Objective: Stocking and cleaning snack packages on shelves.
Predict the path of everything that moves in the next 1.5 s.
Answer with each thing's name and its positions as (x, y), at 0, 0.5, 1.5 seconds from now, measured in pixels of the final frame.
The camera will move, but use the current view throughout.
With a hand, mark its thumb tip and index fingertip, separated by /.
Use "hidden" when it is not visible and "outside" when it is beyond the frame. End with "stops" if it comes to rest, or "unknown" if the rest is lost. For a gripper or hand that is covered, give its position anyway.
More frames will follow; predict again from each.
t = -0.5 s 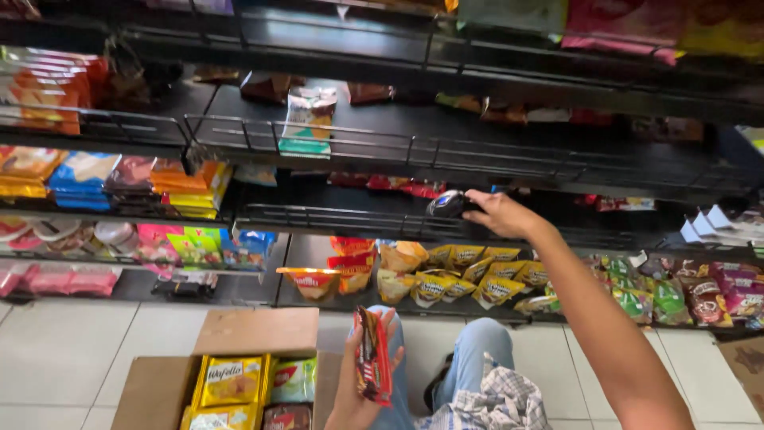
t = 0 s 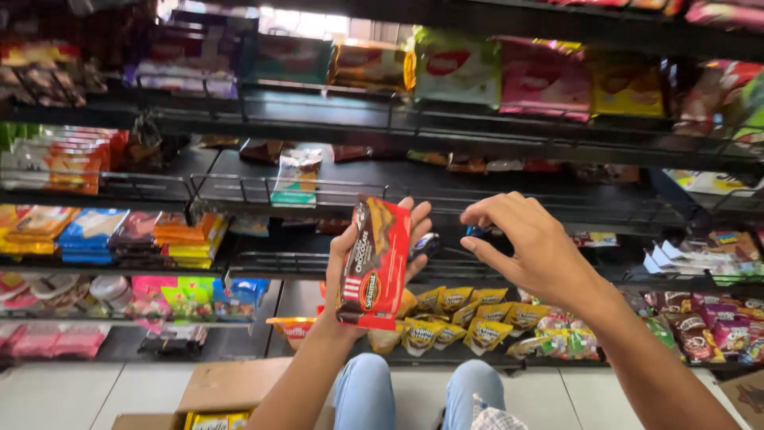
red and brown chocolate wafer packs: (375, 263) (453, 222) outside
left hand: (353, 219)/(407, 202) (468, 152)/(509, 171) (517, 29)/outside
right hand: (466, 247)/(469, 221) (488, 239)/(478, 185) outside

